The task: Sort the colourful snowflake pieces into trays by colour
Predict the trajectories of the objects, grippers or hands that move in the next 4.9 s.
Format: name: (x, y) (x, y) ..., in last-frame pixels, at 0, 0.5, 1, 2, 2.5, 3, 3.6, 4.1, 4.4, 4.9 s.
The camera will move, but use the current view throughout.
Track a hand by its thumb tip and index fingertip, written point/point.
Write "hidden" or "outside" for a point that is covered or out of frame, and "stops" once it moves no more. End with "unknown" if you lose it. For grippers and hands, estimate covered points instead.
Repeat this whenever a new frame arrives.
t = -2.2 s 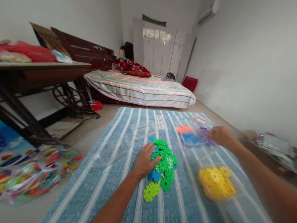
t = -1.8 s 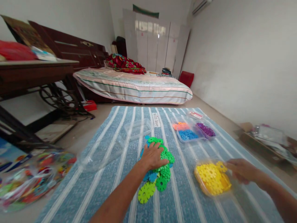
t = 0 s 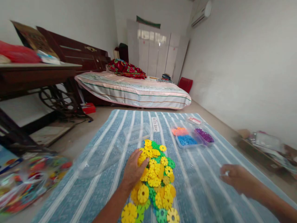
clear plastic tray (for yellow pieces): (205, 177) (198, 161) stops
clear plastic tray (for blue pieces): (188, 141) (188, 141) (184, 139) (179, 136) (184, 147) stops
clear plastic tray (for orange pieces): (180, 131) (180, 131) (180, 131) (180, 131) (180, 131) (178, 126) (154, 143) (163, 133) (173, 126) (176, 127)
clear plastic tray (for purple pieces): (204, 136) (204, 136) (204, 136) (204, 136) (204, 136) (204, 136) (204, 136) (204, 136) (204, 136) (196, 131)
left hand: (146, 159)/(143, 152) (144, 159)/(143, 153) (145, 159)/(143, 153) (145, 158)/(145, 152) (145, 161)/(145, 156) (145, 161)/(145, 156) (141, 156)/(143, 151) (144, 158)/(144, 152) stops
right hand: (220, 173)/(223, 177) (197, 138)/(199, 139) unknown

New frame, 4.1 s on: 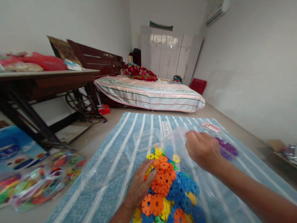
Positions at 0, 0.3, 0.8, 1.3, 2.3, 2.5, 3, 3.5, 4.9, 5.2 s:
clear plastic tray (for orange pieces): (176, 142) (187, 132) (189, 134) (189, 134) (189, 134) (189, 134) (189, 134) (189, 134) hidden hidden
clear plastic tray (for purple pieces): (226, 148) (226, 148) (216, 143) (206, 137) (181, 150) (196, 144) (193, 143) (229, 153) hidden hidden
pile of colourful snowflake pieces: (168, 191) (168, 191) (168, 191) (168, 191) (168, 191) (168, 191) (168, 191) (168, 191) (167, 210) (164, 215)
left hand: (154, 171)/(154, 162) (154, 173)/(155, 165) (154, 172)/(155, 165) (156, 173)/(157, 167) (153, 168)/(154, 160) (154, 168)/(154, 161) (154, 167)/(154, 160) (154, 165)/(153, 160) (155, 174)/(148, 167) (164, 172)/(160, 163)
right hand: (190, 137)/(189, 139) (198, 124)/(198, 125) unknown

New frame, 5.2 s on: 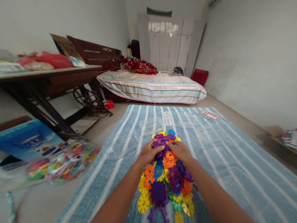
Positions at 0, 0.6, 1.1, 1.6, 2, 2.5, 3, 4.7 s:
pile of colourful snowflake pieces: (166, 175) (167, 181) (164, 173) (162, 177) (165, 176) (166, 179) (165, 183) (168, 181)
left hand: (165, 146)/(162, 142) (165, 137)/(167, 137) (158, 137)/(156, 136) (167, 134)/(169, 138) (173, 141)/(166, 145) (178, 155)/(172, 148) (179, 152)/(177, 152) (174, 158)/(170, 144)
right hand: (166, 142)/(168, 145) (163, 140)/(165, 135) (162, 134)/(165, 135) (163, 137)/(162, 135) (184, 182)/(183, 165) (181, 195)/(186, 167) unknown

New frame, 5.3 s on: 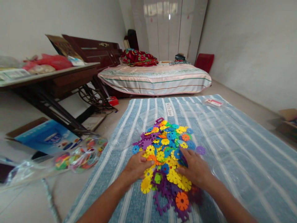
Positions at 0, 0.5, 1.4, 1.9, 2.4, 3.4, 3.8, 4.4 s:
pile of colourful snowflake pieces: (168, 162) (170, 167) (167, 155) (168, 155) (165, 156) (164, 157) (168, 160) (167, 161)
left hand: (154, 160)/(149, 154) (179, 145)/(178, 139) (172, 140)/(166, 139) (172, 160)/(173, 158) (150, 169)/(139, 150) (150, 152)/(140, 145) (162, 147)/(155, 139) (167, 133)/(166, 131)
right hand: (180, 168)/(180, 148) (174, 154)/(176, 136) (179, 169)/(174, 152) (176, 144)/(178, 129) (172, 126)/(177, 123) (158, 125)/(164, 123) (158, 138)/(158, 136) (178, 150)/(171, 141)

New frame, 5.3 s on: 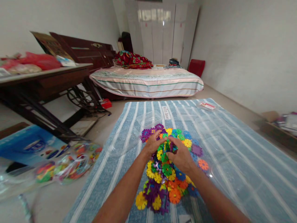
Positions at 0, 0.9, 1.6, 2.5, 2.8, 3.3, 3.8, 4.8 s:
pile of colourful snowflake pieces: (168, 167) (169, 158) (170, 150) (169, 154) (169, 153) (168, 153) (170, 154) (172, 152)
left hand: (166, 139)/(163, 131) (154, 216)/(156, 172) (177, 172)/(170, 150) (153, 189)/(147, 162) (159, 167)/(151, 152) (156, 134)/(147, 132) (158, 130)/(152, 132) (161, 141)/(156, 137)
right hand: (170, 153)/(166, 139) (186, 189)/(185, 167) (185, 152)/(192, 142) (189, 158)/(191, 149) (188, 159)/(190, 149) (187, 159)/(189, 149) (189, 160)/(189, 150) (210, 177)/(207, 170)

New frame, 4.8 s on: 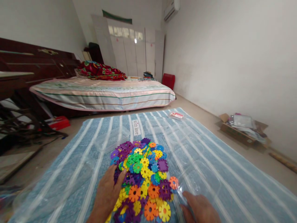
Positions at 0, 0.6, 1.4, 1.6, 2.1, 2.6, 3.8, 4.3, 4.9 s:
clear plastic tray (for yellow pieces): (195, 185) (197, 172) stops
right hand: (183, 205)/(180, 196) (189, 181)/(189, 177) (169, 200)/(165, 195) (175, 196)/(171, 186) (176, 190)/(173, 184) (174, 192)/(172, 187) (166, 180)/(162, 183) (170, 183)/(162, 178) (163, 179)/(160, 180)

